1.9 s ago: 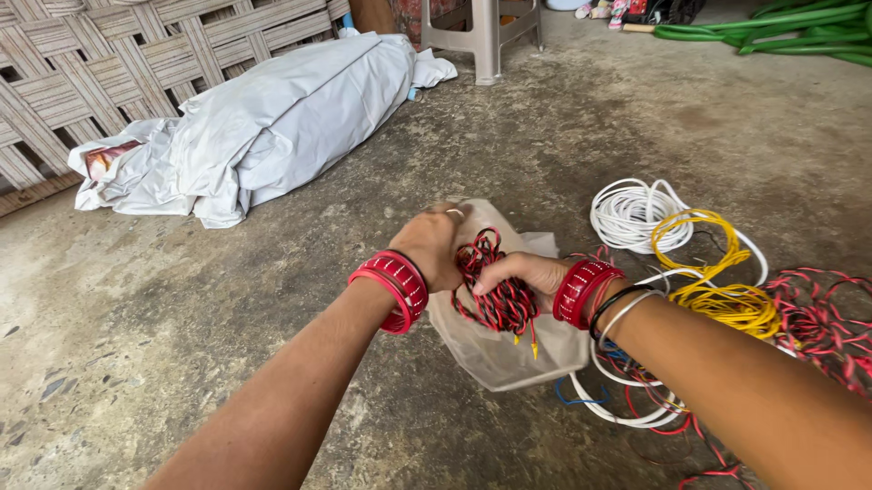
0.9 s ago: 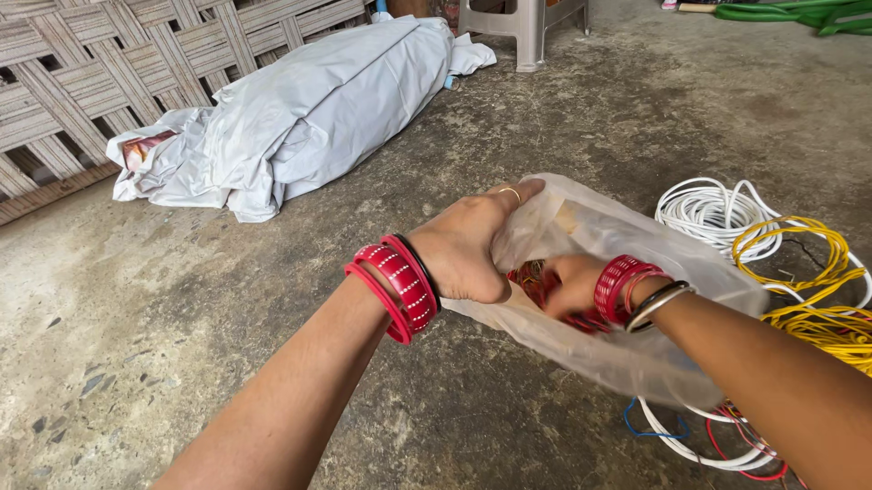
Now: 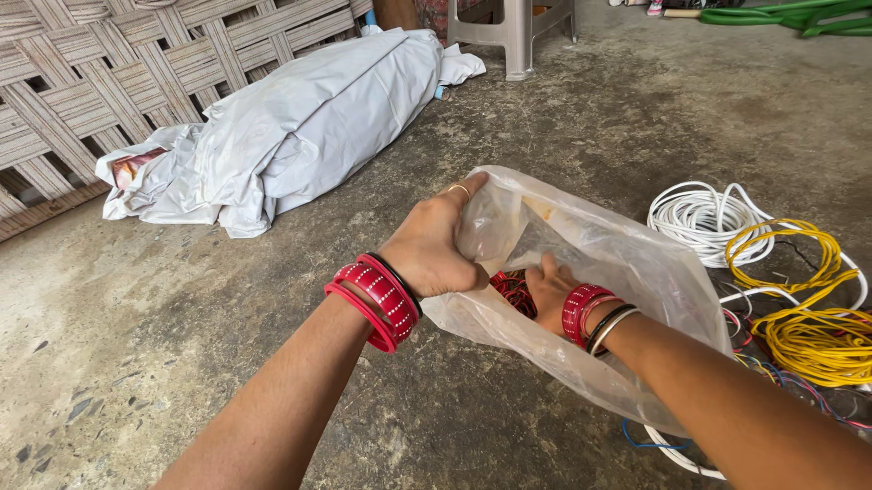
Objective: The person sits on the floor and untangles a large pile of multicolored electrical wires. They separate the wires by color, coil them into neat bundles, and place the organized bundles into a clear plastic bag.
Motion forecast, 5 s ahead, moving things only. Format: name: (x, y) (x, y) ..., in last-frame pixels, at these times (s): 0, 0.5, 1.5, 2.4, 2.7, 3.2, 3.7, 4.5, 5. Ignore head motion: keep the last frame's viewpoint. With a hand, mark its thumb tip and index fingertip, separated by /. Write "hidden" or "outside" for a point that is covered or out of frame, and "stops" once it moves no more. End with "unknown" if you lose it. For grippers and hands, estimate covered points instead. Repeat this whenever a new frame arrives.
clear plastic bag: (579, 279) (577, 284) (683, 307) outside stops
small red-black wire bundle: (515, 290) (517, 292) (537, 301) stops
yellow wire: (811, 324) (811, 324) (811, 324) (811, 324) (811, 324) outside outside outside outside
left hand: (474, 274)/(479, 173) (473, 275)/(476, 180) (550, 185)/(541, 131) (737, 442)/(747, 376) (719, 475)/(743, 418) outside/(754, 429) (762, 361)/(729, 324) (722, 302)/(701, 286) outside/(859, 268)
right hand: (521, 326)/(538, 292) (540, 316)/(531, 294) (634, 175)/(612, 188) outside outside/(841, 311) outside outside outside outside

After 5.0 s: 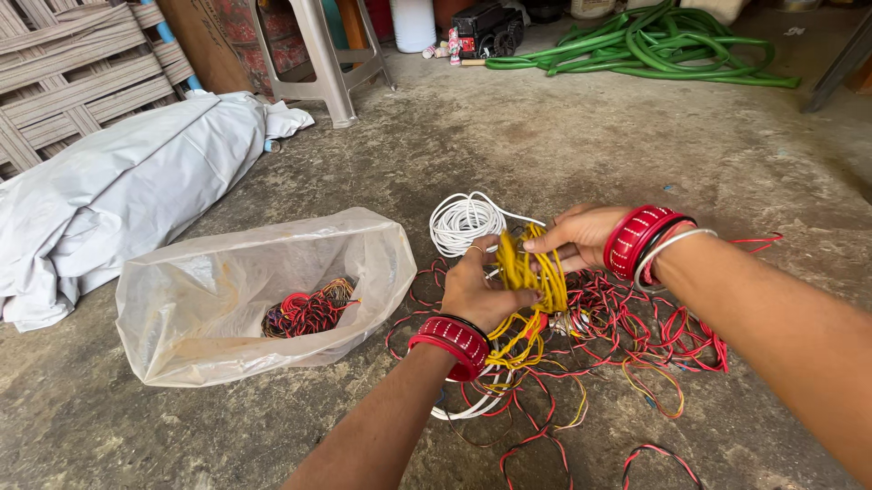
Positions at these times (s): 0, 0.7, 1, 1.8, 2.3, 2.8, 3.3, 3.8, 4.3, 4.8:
yellow wire: (529, 286) (507, 273) (532, 297) (529, 319) (550, 264) (522, 304) (517, 303) (483, 336) (508, 325) (551, 281)
left hand: (532, 296)/(498, 240) (466, 268)/(463, 247) (487, 268)/(492, 256) (546, 295)/(490, 247) (435, 263)/(429, 252) (516, 277)/(515, 231) (506, 266)/(497, 251) (453, 297)/(461, 286) (490, 291)/(482, 285) (495, 321)/(522, 296)
right hand: (533, 242)/(534, 244) (584, 211)/(596, 232) (564, 266)/(537, 253) (524, 249)/(525, 232) (632, 209)/(622, 223) (536, 246)/(524, 235) (533, 246)/(516, 255) (627, 217)/(632, 209) (519, 305)/(510, 294) (583, 236)/(565, 228)

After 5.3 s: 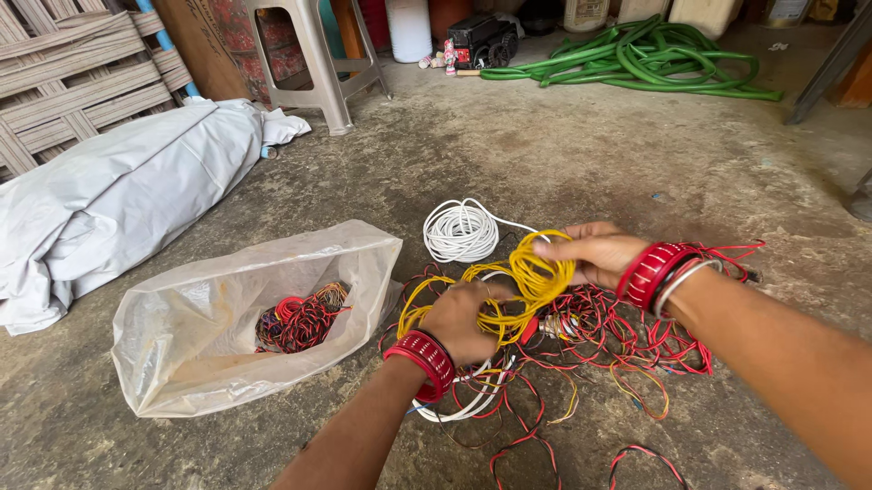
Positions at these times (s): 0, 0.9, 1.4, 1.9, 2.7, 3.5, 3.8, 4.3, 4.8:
yellow wire: (525, 286) (495, 333) (577, 336) (544, 350) (558, 362) (558, 359) (560, 364) (561, 350) (559, 345)
left hand: (486, 331)/(500, 293) (502, 269)/(473, 249) (449, 271)/(442, 247) (480, 234)/(475, 208) (455, 259)/(460, 212) (475, 244)/(487, 217) (477, 246)/(478, 230) (494, 294)/(498, 276) (497, 267)/(504, 267)
right hand: (541, 241)/(529, 248) (544, 229)/(565, 248) (663, 213)/(690, 243) (560, 266)/(538, 216) (536, 204)/(545, 232) (531, 221)/(525, 215) (524, 235)/(515, 230) (536, 298)/(543, 288) (548, 287)/(533, 248)

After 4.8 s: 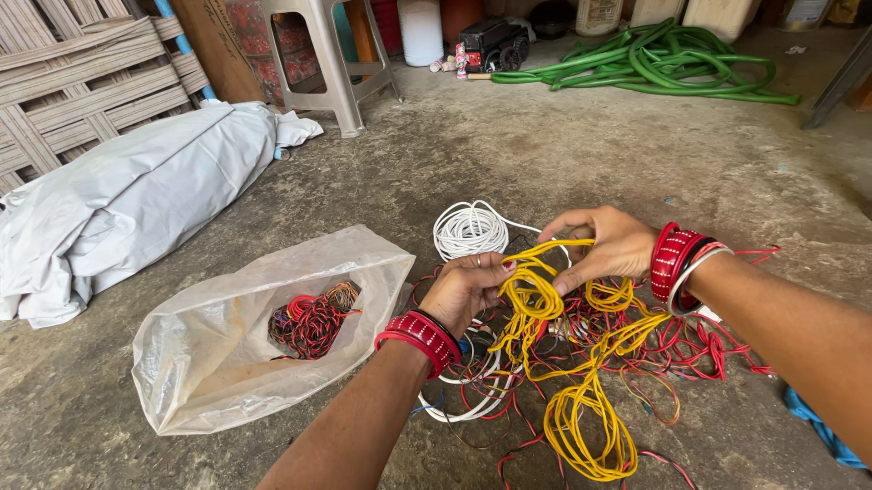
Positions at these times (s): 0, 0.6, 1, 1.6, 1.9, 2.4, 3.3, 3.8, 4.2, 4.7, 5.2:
yellow wire: (570, 347) (569, 363) (564, 357) (588, 356) (586, 351) (589, 348) (601, 340) (587, 339) (565, 348) (635, 274) (606, 252)
thin dark multicolored wire tangle: hidden hidden hidden hidden hidden hidden hidden hidden (508, 366) (494, 385) (475, 304)
left hand: (508, 269)/(514, 269) (489, 238)/(506, 241) (515, 290)/(509, 255) (459, 272)/(467, 240) (462, 284)/(461, 263) (517, 257)/(509, 252) (518, 301)/(548, 280) (503, 369)/(510, 318) (505, 406)/(503, 369) (484, 422)/(478, 405) (463, 293)/(460, 294)
right hand: (559, 289)/(544, 250) (513, 247)/(532, 262) (575, 179)/(587, 194) (643, 139)/(657, 145) (642, 149)/(657, 153) (578, 253)/(545, 213) (610, 210)/(598, 204) (580, 275)/(597, 244) (629, 457)/(590, 374) (687, 220)/(700, 237) (716, 212)/(712, 196)

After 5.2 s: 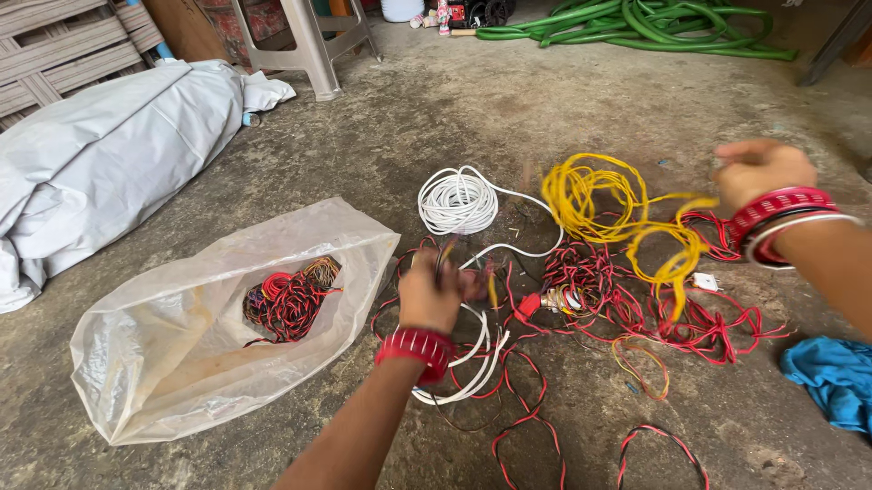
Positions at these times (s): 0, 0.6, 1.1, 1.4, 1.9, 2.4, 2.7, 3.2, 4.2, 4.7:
yellow wire: (613, 218) (587, 209) stops
long red-black twisted wire: (586, 276) (582, 275) (579, 265) (578, 274) (577, 279) (574, 283) (548, 286) (553, 231) (472, 132) outside
small white cable loop: (461, 357) (463, 346) (444, 327) (447, 335) (499, 316) stops
thin dark multicolored wire tangle: (463, 276) (447, 254) (443, 260) stops
left hand: (450, 265)/(447, 265) (466, 266)/(441, 245) (494, 341)/(484, 313) (507, 352)/(508, 327) (556, 391)/(556, 337) (520, 348)/(522, 359) (415, 311)/(411, 332) (406, 326)/(406, 313) (466, 177)/(439, 160) outside
right hand: (719, 175)/(716, 158) (612, 324)/(591, 301) (548, 323)/(556, 294) (546, 296)/(548, 283) (613, 317)/(608, 291) (613, 325)/(598, 283) (576, 321)/(575, 266) (569, 217)/(591, 215) (488, 176)/(488, 105) (528, 282)/(545, 294)

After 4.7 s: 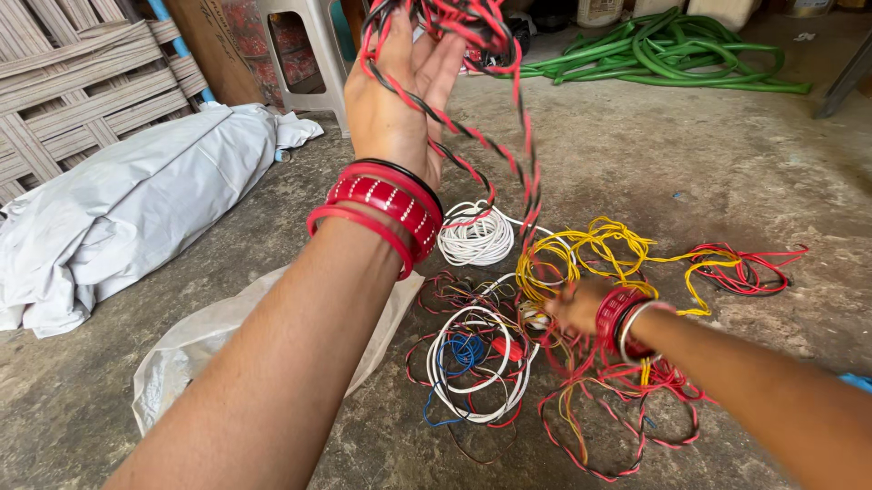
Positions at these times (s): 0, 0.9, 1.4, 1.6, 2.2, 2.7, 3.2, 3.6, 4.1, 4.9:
long red-black twisted wire: (456, 54) (544, 184) (568, 267) (533, 269) (456, 244) (524, 274) (512, 319) (508, 341) (503, 335) (509, 246)
small white cable loop: (477, 365) (477, 365) (477, 365) (477, 365) (477, 365) (477, 365) (477, 365) (477, 365) (477, 365) (549, 262)
left hand: (395, 24)/(413, 16) (444, 218)/(443, 222) (527, 284)/(464, 208) (516, 222)/(513, 209) (427, 134)/(447, 144) (479, 220)/(484, 207) (459, 307)/(477, 242) (501, 267)/(485, 159) (487, 219)/(491, 204) (438, 169)/(444, 153)
right hand: (547, 310)/(565, 322) (694, 57)/(682, 59) (534, 93)/(525, 108) (460, 183)/(458, 185) (550, 299)/(548, 282) (659, 103)/(668, 111) (551, 156)/(562, 169) (499, 196)/(511, 199) (516, 256)/(518, 250) (639, 28)/(636, 17)

